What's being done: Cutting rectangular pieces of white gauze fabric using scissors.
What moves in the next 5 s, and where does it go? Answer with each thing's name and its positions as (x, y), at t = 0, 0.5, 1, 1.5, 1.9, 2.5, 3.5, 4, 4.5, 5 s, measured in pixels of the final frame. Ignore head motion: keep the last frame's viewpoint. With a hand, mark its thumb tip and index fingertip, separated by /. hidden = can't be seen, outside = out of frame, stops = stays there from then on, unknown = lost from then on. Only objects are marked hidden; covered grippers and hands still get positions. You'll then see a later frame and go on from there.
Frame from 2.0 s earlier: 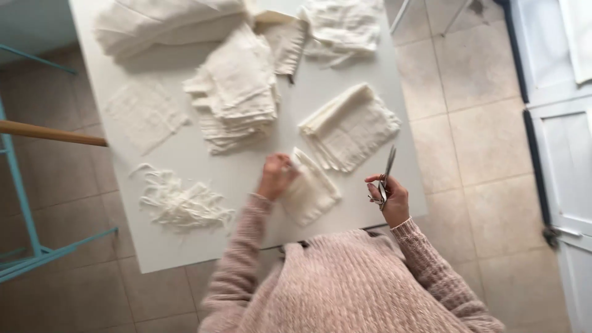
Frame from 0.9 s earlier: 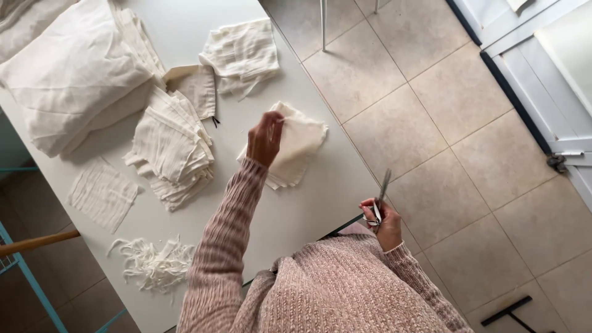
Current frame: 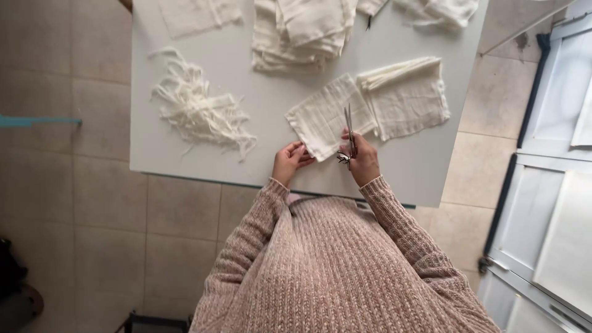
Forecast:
metal scissors: (351, 141) (331, 182) (330, 179) (328, 176) (324, 171) (318, 163) (308, 149) (303, 144) (299, 137) (330, 138)
left hand: (302, 147)/(304, 143) (309, 155)/(309, 155) (308, 159)/(309, 159) (309, 160)/(311, 159) (309, 160)/(311, 159) (310, 162)/(311, 161) (309, 165)/(309, 163) (308, 164)/(307, 161) (311, 165)/(310, 163) (225, 135)/(217, 131)
right hand: (340, 145)/(343, 137) (326, 198)/(328, 202) (322, 190)/(328, 193) (322, 191)/(329, 195) (317, 186)/(325, 191) (314, 178)/(321, 183) (306, 165)/(317, 170) (302, 158)/(313, 163) (298, 152)/(305, 155) (326, 140)/(327, 137)

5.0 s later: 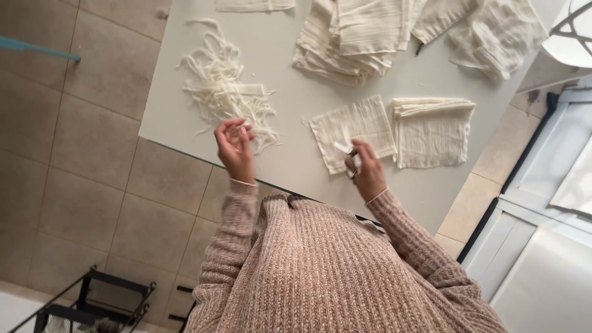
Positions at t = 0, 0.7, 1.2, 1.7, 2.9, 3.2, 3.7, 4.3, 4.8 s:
metal scissors: (350, 154) (348, 185) (383, 187) (340, 209) (342, 213) (342, 211) (340, 206) (338, 199) (337, 192)
white gauze rectangle: (352, 132) (356, 138) (359, 149) stops
left hand: (251, 129)/(244, 123) (324, 158)/(327, 137) (318, 183)/(323, 171) (326, 182)/(327, 181) (335, 186)/(334, 186) (334, 187)/(334, 186) (332, 188)/(332, 187) stops
right hand: (345, 155)/(347, 153) (352, 184)/(351, 179) (372, 196)/(375, 191) (328, 217)/(331, 221) (329, 223)/(334, 230) (329, 221)/(335, 228) (329, 216)/(333, 224) (327, 209)/(331, 217) (327, 200)/(331, 209)

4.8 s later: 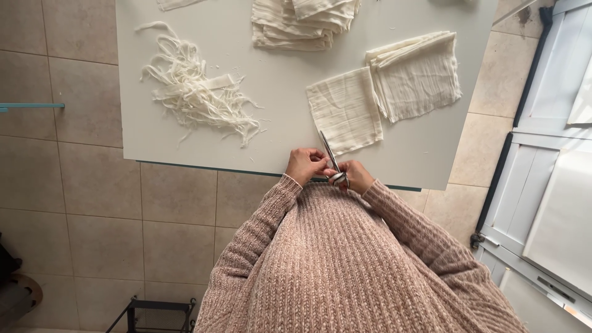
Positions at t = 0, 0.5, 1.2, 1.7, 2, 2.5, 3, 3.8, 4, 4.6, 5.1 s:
metal scissors: (333, 162) (331, 157) (329, 150) (324, 140) (323, 139) (321, 133) (319, 127) (319, 117) (320, 118) (421, 150) (449, 166)
white gauze rectangle: (344, 111) (343, 110) (343, 109) (343, 108) (344, 108) (346, 107) (346, 106) (347, 106) (348, 104) (344, 116) (331, 46)
left hand: (325, 159)/(325, 158) (325, 159)/(325, 158) (325, 161)/(324, 159) (323, 160)/(324, 159) (322, 163)/(321, 163) (324, 164)/(322, 163) (324, 164)/(323, 163) (323, 163)/(323, 162) (306, 153)/(305, 150) (333, 92)/(326, 72) (335, 12)/(334, 10)
right hand: (325, 173)/(331, 180) (322, 164)/(332, 175) (320, 157)/(333, 168) (320, 157)/(326, 162) (314, 151)/(322, 159) (307, 143)/(317, 152) (305, 135)/(314, 144) (304, 124)/(314, 134) (306, 123)/(314, 132) (405, 143)/(404, 156) (435, 159)/(431, 167)

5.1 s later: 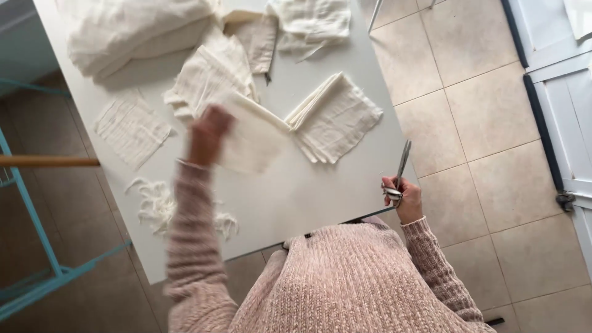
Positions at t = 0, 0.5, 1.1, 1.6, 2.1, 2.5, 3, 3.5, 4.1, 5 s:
metal scissors: (399, 179) (418, 194) (411, 203) (373, 198) (339, 162) (378, 134) (348, 167) (363, 144) (343, 153) (314, 230)
white gauze rectangle: (252, 134) (215, 86) stops
white gauze rectangle: (339, 120) (339, 120) (343, 124) (321, 131) (325, 125) (342, 117) (311, 155) (320, 134) (275, 173) (287, 176)
white gauze rectangle: hidden hidden hidden hidden hidden hidden hidden (338, 152) (323, 148) (334, 146)
left hand: (230, 120)/(230, 118) (319, 112)/(307, 103) (322, 108)/(320, 99) (308, 110)/(295, 96) (311, 98)/(311, 85) (324, 106)/(319, 108) (303, 178)/(292, 176) (318, 144)/(313, 160) (267, 209)/(268, 220) (274, 217)/(280, 216)
right hand: (382, 180)/(384, 188) (404, 190)/(402, 197) (397, 199)/(396, 206) (360, 199)/(360, 199) (348, 169)/(340, 158) (375, 135)/(374, 126) (343, 173)/(344, 169) (362, 148)/(361, 142) (336, 153)/(336, 151) (303, 228)/(305, 225)

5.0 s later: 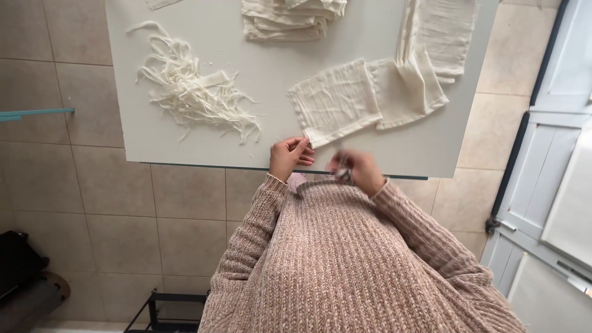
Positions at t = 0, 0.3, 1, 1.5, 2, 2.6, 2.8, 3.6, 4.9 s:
metal scissors: (342, 169) (325, 174) (318, 166) (317, 162) (313, 152) (310, 143) (309, 142) (304, 127) (329, 137)
left hand: (305, 140)/(308, 142) (306, 142)/(306, 142) (303, 145)/(304, 144) (304, 146)/(305, 145) (307, 149)/(307, 147) (306, 151)/(305, 148) (306, 151)/(305, 149) (308, 154)/(307, 153) (291, 113)/(273, 89)
right hand: (332, 164)/(334, 162) (315, 183)/(322, 188) (307, 179)/(318, 186) (305, 174)/(316, 182) (303, 165)/(316, 174) (300, 158)/(315, 167) (302, 157)/(314, 164) (296, 143)/(309, 149) (325, 141)/(332, 129)

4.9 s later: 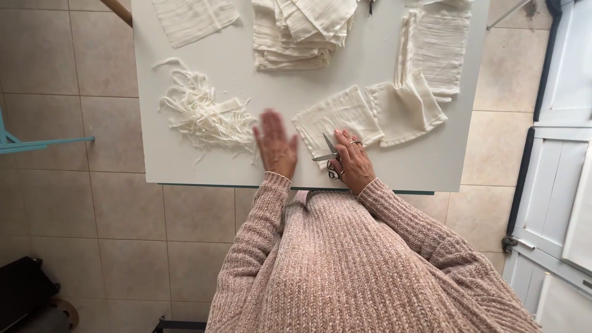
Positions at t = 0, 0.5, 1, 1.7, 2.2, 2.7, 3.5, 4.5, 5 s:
metal scissors: (334, 155) (342, 126) (356, 92) (366, 160) (345, 193) (333, 184) (334, 186) (332, 180) (331, 178)
white gauze rectangle: (337, 125) (334, 140) (341, 140) (338, 116) stops
left hand: (297, 134)/(280, 113) (319, 167)/(314, 148) (317, 122)/(313, 110) (323, 178)/(327, 163) (308, 169)/(310, 162) (321, 163)/(322, 163) (321, 161)/(320, 162) (322, 165)/(321, 164) (323, 166)/(322, 165)
right hand: (330, 159)/(336, 148) (342, 130)/(343, 120) (354, 99)/(360, 93) (364, 171)/(366, 163) (337, 203)/(342, 210) (324, 194)/(332, 203) (325, 200)/(335, 208) (324, 195)/(332, 202) (324, 193)/(333, 200)

